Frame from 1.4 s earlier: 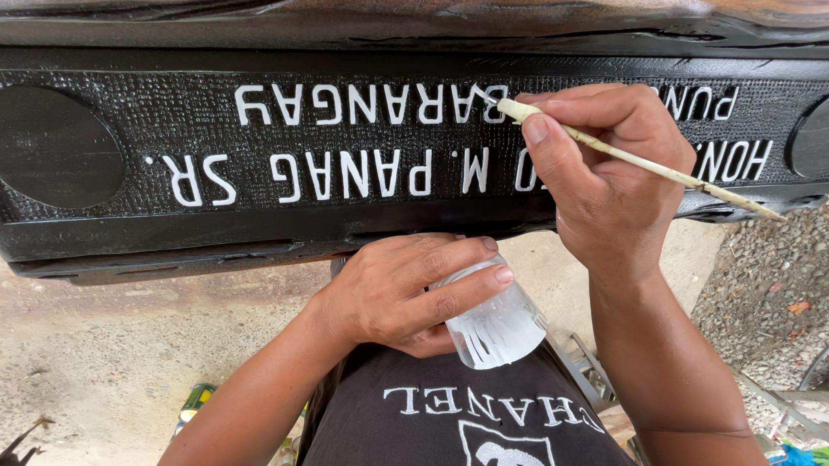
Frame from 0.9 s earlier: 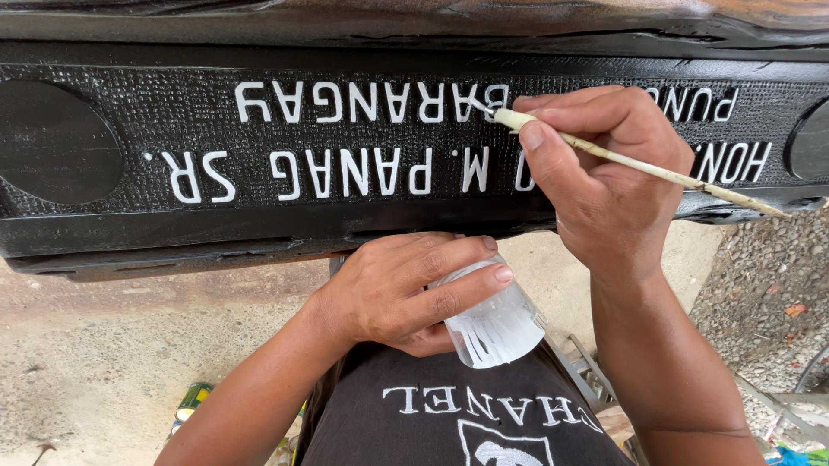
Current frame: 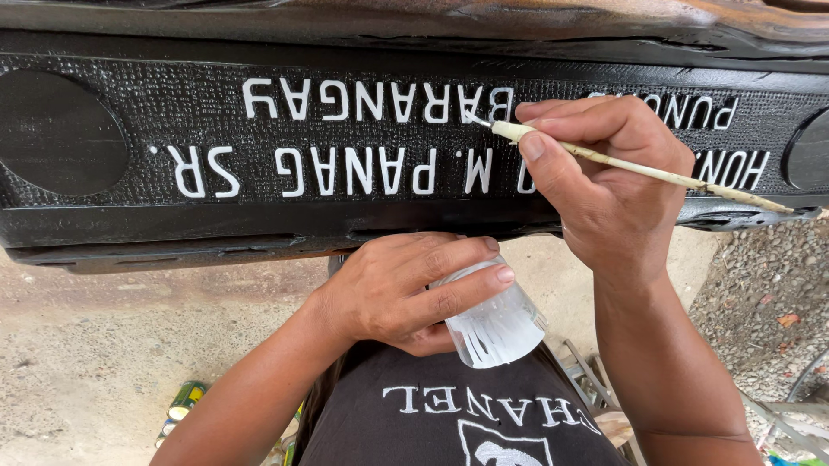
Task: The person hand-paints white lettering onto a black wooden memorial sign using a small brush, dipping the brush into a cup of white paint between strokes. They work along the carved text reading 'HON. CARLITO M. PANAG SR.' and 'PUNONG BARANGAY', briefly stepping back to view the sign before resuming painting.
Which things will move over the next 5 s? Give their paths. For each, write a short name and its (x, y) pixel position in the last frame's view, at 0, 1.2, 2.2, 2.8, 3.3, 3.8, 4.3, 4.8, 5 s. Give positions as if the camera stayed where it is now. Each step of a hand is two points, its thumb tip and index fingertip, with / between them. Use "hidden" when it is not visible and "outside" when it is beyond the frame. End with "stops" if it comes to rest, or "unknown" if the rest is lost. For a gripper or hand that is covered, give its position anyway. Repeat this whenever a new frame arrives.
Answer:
thin paintbrush with pale handle: (632, 167) (636, 168) (639, 167) (635, 153) (637, 153) (640, 160) (635, 165) (789, 416) (757, 434)
clear plastic cup of white paint: (487, 311) (487, 310) (486, 311) (487, 311) (488, 312) (487, 312) (486, 312) (499, 289) (520, 297)
left hand: (486, 328)/(508, 273) (488, 331)/(508, 272) (482, 328)/(508, 273) (492, 336)/(509, 273) (491, 334)/(509, 272) (488, 333)/(510, 272) (483, 331)/(507, 275) (505, 301)/(505, 248) (514, 310)/(528, 272)
right hand: (533, 133)/(553, 130) (534, 135)/(555, 139) (536, 133)/(556, 137) (547, 122)/(563, 122) (546, 118)/(564, 118) (541, 129)/(559, 129) (536, 139)/(552, 140) (682, 354)/(715, 351) (605, 364)/(630, 353)

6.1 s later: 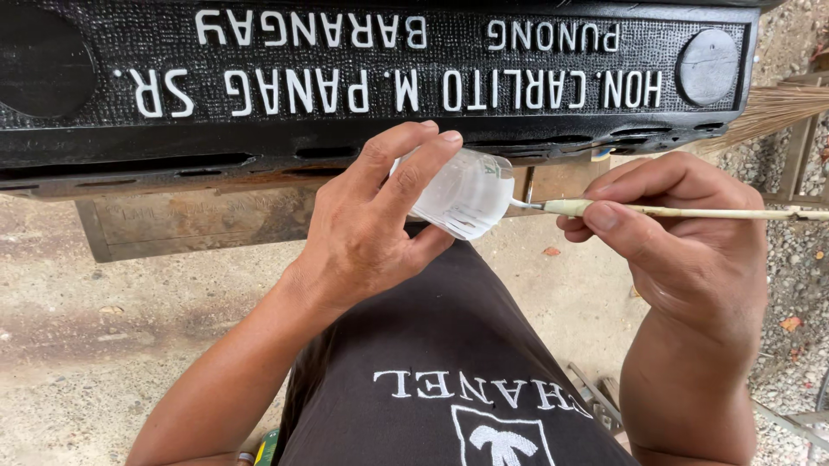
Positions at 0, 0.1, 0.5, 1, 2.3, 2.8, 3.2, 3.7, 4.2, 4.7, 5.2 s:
thin paintbrush with pale handle: (686, 214) (678, 212) (655, 121) (562, 4) (554, 10) (558, 1) (561, 3) outside outside (548, 14) (546, 10)
clear plastic cup of white paint: (459, 192) (458, 190) (433, 204) (422, 197) stops
left hand: (463, 219)/(455, 140) (462, 218)/(453, 137) (446, 237)/(437, 151) (431, 230)/(427, 145) (438, 224)/(434, 148) stops
right hand: (606, 210)/(609, 205) (607, 210)/(609, 203) (590, 110)/(591, 110) (473, 4)/(490, 3) (467, 18)/(481, 13) (468, 6)/(487, 2) (472, 7)/(489, 5) (477, 1)/outside outside (459, 16)/(478, 12) (454, 14)/(474, 13)

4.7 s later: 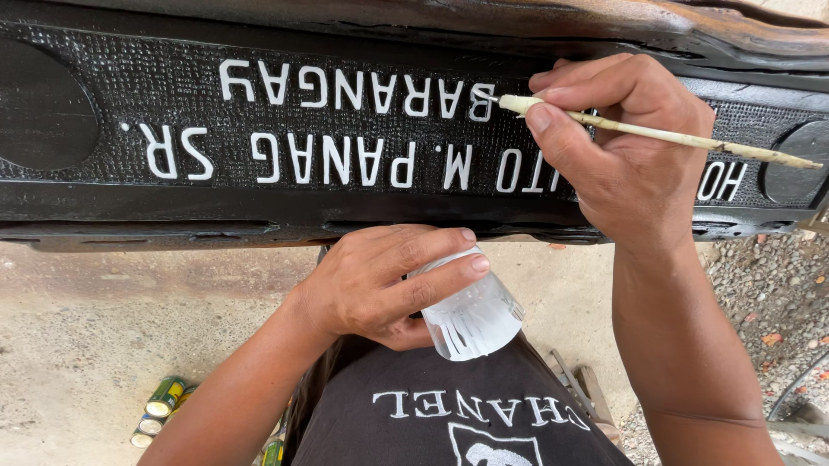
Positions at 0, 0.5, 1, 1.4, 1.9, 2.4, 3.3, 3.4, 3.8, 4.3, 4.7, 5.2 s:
thin paintbrush with pale handle: (649, 132) (650, 133) (650, 131) (650, 134) (655, 133) (665, 132) (711, 140) (776, 204) (736, 429) (690, 399) (757, 405) (769, 394)
clear plastic cup of white paint: (465, 304) (465, 304) (465, 305) (466, 305) (464, 305) (464, 305) (467, 304) (472, 297) (511, 290) (504, 311) (504, 305) (487, 302)
left hand: (474, 337)/(485, 262) (472, 333)/(483, 262) (475, 337)/(484, 262) (472, 328)/(484, 263) (474, 333)/(485, 264) (472, 333)/(485, 263) (475, 332)/(485, 256) (484, 327)/(485, 248) (500, 300)/(528, 257) (502, 320)/(531, 283) (497, 315)/(518, 274) (482, 313)/(499, 263)
right hand: (538, 105)/(561, 102) (534, 105)/(557, 107) (539, 103)/(562, 104) (535, 105)/(558, 106) (536, 107)/(563, 108) (544, 108)/(571, 109) (609, 111)/(630, 105) (674, 178)/(698, 173) (592, 351)/(623, 342) (559, 337)/(583, 327) (654, 360)/(660, 356) (696, 369)/(701, 363)

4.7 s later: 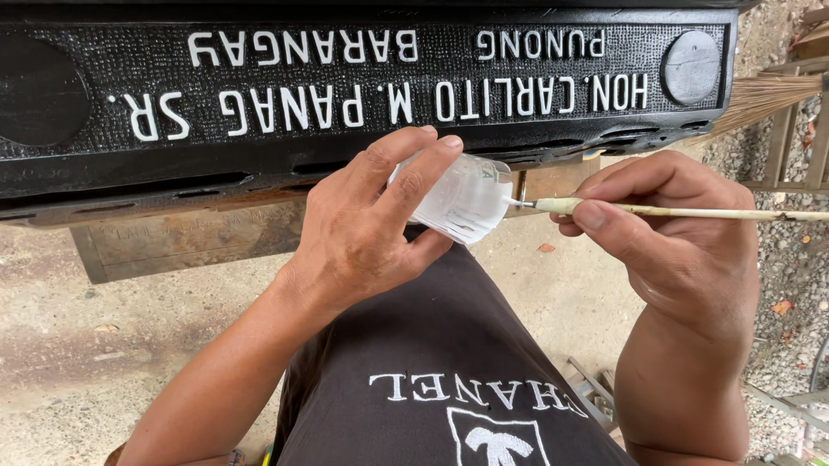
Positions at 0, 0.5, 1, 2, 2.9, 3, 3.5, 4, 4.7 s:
thin paintbrush with pale handle: (680, 212) (679, 189) (560, 27) (535, 39) stops
clear plastic cup of white paint: (457, 195) (443, 199) (427, 210) (428, 204) (430, 207) stops
left hand: (459, 221)/(453, 144) (447, 226)/(438, 142) (440, 240)/(431, 158) (432, 224)/(432, 161) (438, 230)/(436, 163) (437, 233)/(434, 162) (437, 230)/(435, 162) (437, 229)/(434, 162) (437, 234)/(433, 169)
right hand: (592, 208)/(597, 205) (622, 195)/(624, 187) (474, 22)/(490, 17) (450, 44)/(467, 37) stops

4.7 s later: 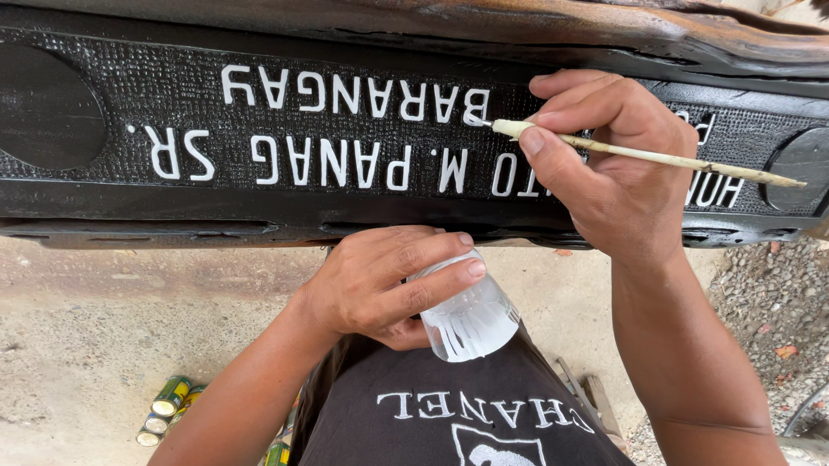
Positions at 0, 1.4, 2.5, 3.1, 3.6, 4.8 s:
thin paintbrush with pale handle: (637, 153) (779, 420) outside outside outside outside
clear plastic cup of white paint: (462, 307) (424, 338) (200, 384) (168, 382) (146, 416) (185, 412)
left hand: (464, 325)/(476, 270) (441, 353)/(430, 310) (238, 396)/(164, 366) (210, 390)/(132, 367) (195, 419)/(100, 403) (232, 417)/(134, 395)
right hand: (528, 126)/(550, 127) (695, 378)/(699, 372) outside outside outside outside

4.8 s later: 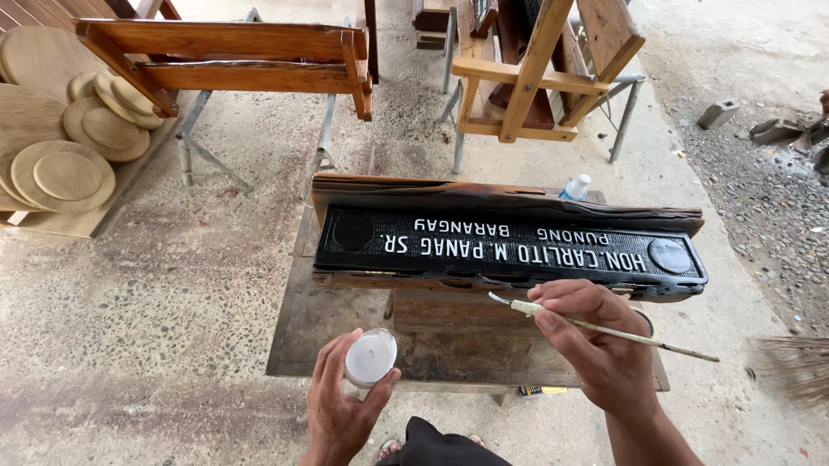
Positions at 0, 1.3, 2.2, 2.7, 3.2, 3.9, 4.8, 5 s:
thin paintbrush with pale handle: (605, 330) (544, 19) (540, 342) (491, 334) (458, 324) (504, 313) (544, 323) (563, 316)
clear plastic cup of white paint: (370, 359) (340, 377) (352, 368) (387, 346) (385, 348) (395, 344) (411, 333) (429, 322)
left hand: (392, 374)/(355, 333) (362, 389)/(325, 351) (375, 378)/(339, 337) (391, 366)/(372, 317) (396, 365)/(376, 319) (406, 366)/(379, 315) (422, 355)/(398, 303) (442, 344)/(418, 293)
right hand: (546, 316)/(549, 312) outside (482, 322)/(487, 318) (420, 346)/(429, 331) (404, 344)/(411, 333) (445, 327)/(449, 321) (508, 328)/(508, 327) (549, 316)/(547, 319)

